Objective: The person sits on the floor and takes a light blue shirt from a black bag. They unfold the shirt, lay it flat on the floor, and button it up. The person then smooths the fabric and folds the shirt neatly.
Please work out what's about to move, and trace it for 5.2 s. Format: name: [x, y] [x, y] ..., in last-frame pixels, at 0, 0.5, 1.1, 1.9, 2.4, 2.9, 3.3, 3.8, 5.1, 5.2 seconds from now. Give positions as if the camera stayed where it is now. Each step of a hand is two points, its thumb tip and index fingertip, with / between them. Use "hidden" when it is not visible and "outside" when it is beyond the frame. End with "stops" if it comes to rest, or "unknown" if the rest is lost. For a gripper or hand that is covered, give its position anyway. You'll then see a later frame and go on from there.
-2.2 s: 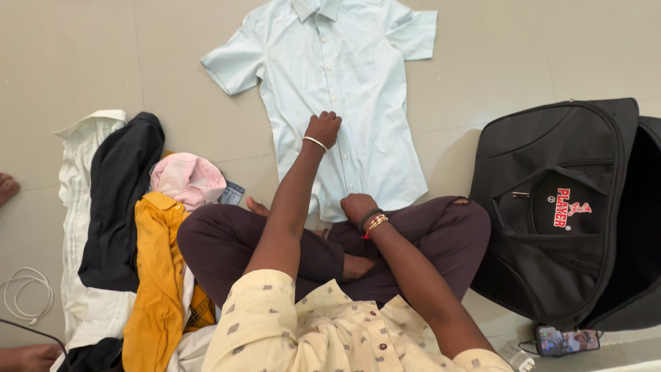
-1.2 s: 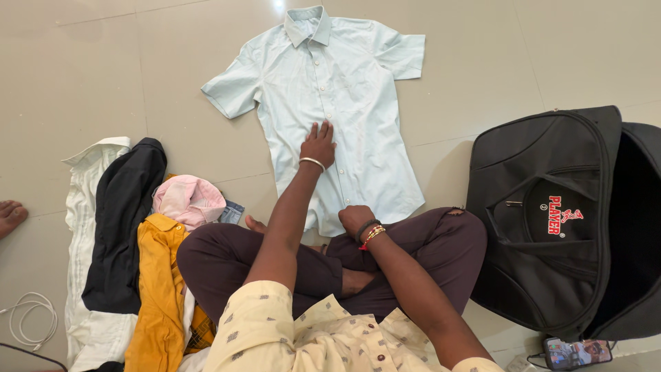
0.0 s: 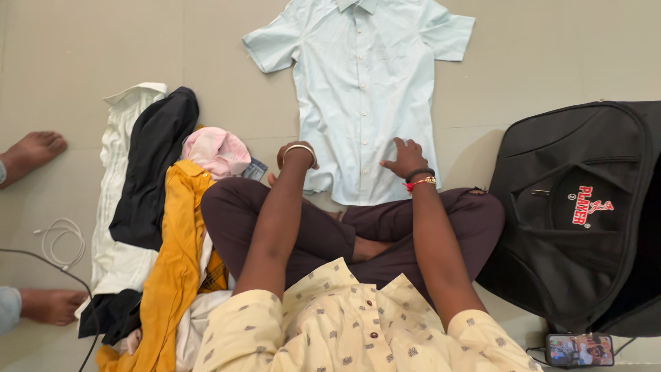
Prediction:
light blue short-sleeved shirt: [364, 89] [362, 85] [359, 86] [360, 79] [359, 88] [358, 90] [361, 91] [356, 92] [354, 35] [354, 42]
left hand: [313, 162]/[306, 161] [299, 174]/[293, 179] [321, 182]/[313, 181] [319, 127]/[314, 133] [321, 177]/[318, 163] [336, 147]/[340, 135] [342, 153]/[334, 146] [350, 137]/[363, 116] [358, 97]/[365, 46] [360, 109]/[364, 61]
right hand: [384, 165]/[397, 141] [380, 165]/[399, 131] [379, 163]/[400, 132] [449, 130]/[444, 131] [438, 157]/[446, 157] [373, 186]/[377, 160] [368, 186]/[367, 187] [362, 196]/[366, 195] [363, 138]/[371, 121] [362, 148]/[371, 135]

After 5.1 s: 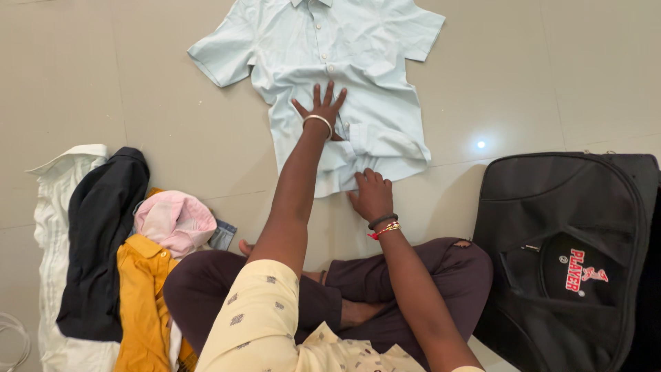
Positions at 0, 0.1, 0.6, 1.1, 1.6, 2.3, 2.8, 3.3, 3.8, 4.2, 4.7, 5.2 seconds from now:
light blue short-sleeved shirt: [335, 81] [334, 87] [341, 111] [345, 114] [343, 113] [344, 117] [342, 117] [346, 118] [349, 125] [346, 129] [339, 133] [334, 141]
left hand: [342, 145]/[347, 89] [345, 158]/[346, 105] [357, 210]/[345, 197] [351, 250]/[353, 226] [343, 235]/[345, 233] [343, 242]/[344, 237] [342, 237]/[341, 234] [281, 208]/[268, 209] [280, 214]/[276, 214] [277, 208]/[276, 211] [283, 197]/[269, 186] [313, 194]/[290, 178]
right hand: [350, 194]/[358, 174] [349, 203]/[358, 188] [365, 204]/[373, 201] [370, 208]/[366, 180] [391, 230]/[387, 219] [367, 228]/[363, 221] [361, 242]/[361, 239] [366, 233]/[401, 187] [367, 242]/[408, 193] [366, 245]/[394, 195] [368, 234]/[394, 207] [378, 200]/[400, 174]

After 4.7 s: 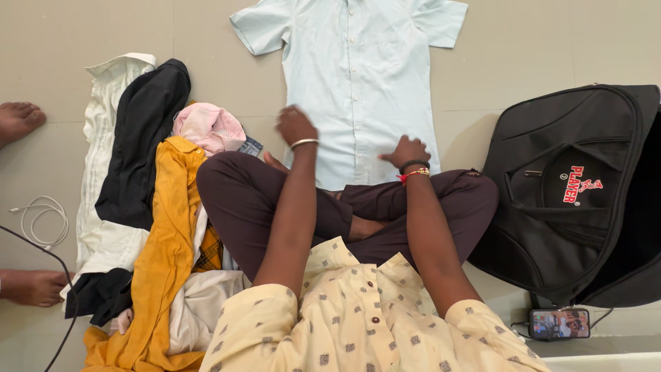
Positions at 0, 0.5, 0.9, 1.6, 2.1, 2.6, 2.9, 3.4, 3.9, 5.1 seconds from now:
light blue short-sleeved shirt: [356, 72] [350, 81] [350, 81] [350, 81] [350, 81] [350, 81] [350, 81] [350, 81] [354, 72] [352, 107]
left hand: [301, 121]/[290, 110] [329, 119]/[309, 103] [352, 103]/[346, 85] [345, 68]/[331, 42] [354, 77]/[351, 58] [343, 29]/[334, 7] [313, 12]/outside [323, 4]/outside [331, 15]/outside [339, 67]/[351, 42]
right hand: [378, 160]/[403, 140] [388, 130]/[410, 110] [356, 105]/[365, 85] [352, 76]/[369, 52] [355, 75]/[365, 56] [351, 24]/[365, 7] [373, 13]/outside [367, 6]/outside [353, 12]/outside [344, 86]/[351, 65]

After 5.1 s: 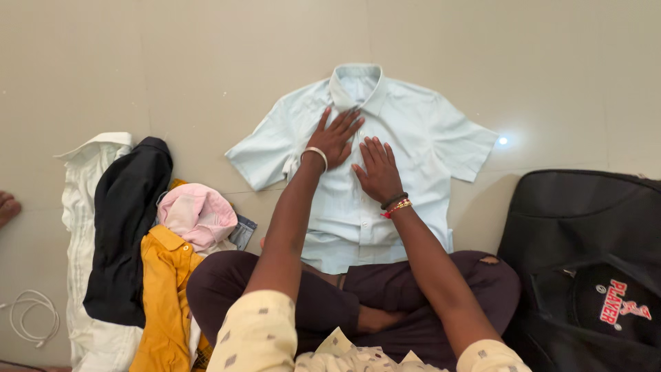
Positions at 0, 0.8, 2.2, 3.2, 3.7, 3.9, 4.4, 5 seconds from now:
light blue short-sleeved shirt: [364, 174] [364, 108] [351, 178] [376, 192] [425, 112] [526, 50] [425, 94] [395, 95]
left hand: [348, 144]/[361, 116] [352, 40]/[350, 16] [380, 184]/[356, 148] [320, 131]/[308, 106] [339, 12]/[335, 12] [337, 17]/[333, 14] [270, 73]/[270, 69] [393, 212]/[378, 170]
right hand: [354, 166]/[362, 142] [340, 154]/[358, 120] [359, 266]/[362, 244] [446, 149]/[462, 134] [642, 58]/[639, 64] unknown

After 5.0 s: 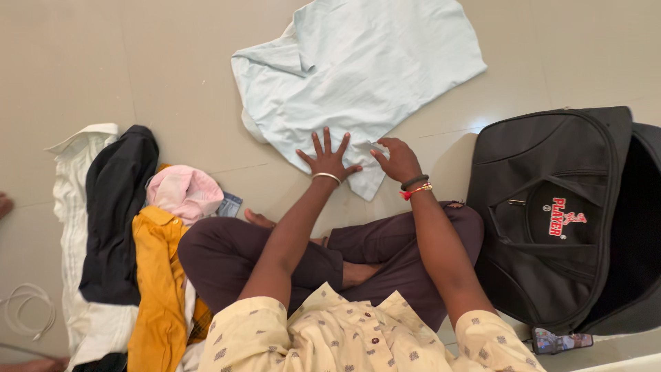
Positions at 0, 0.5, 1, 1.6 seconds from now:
light blue short-sleeved shirt: [362, 72] [360, 103] [344, 137] [340, 135]
left hand: [363, 170]/[348, 132] [301, 206]/[312, 166] [296, 198]/[287, 185] [284, 113]/[278, 101]
right hand: [373, 151]/[380, 141] [381, 167]/[391, 149] [371, 197]/[382, 193] [367, 170]/[377, 157]

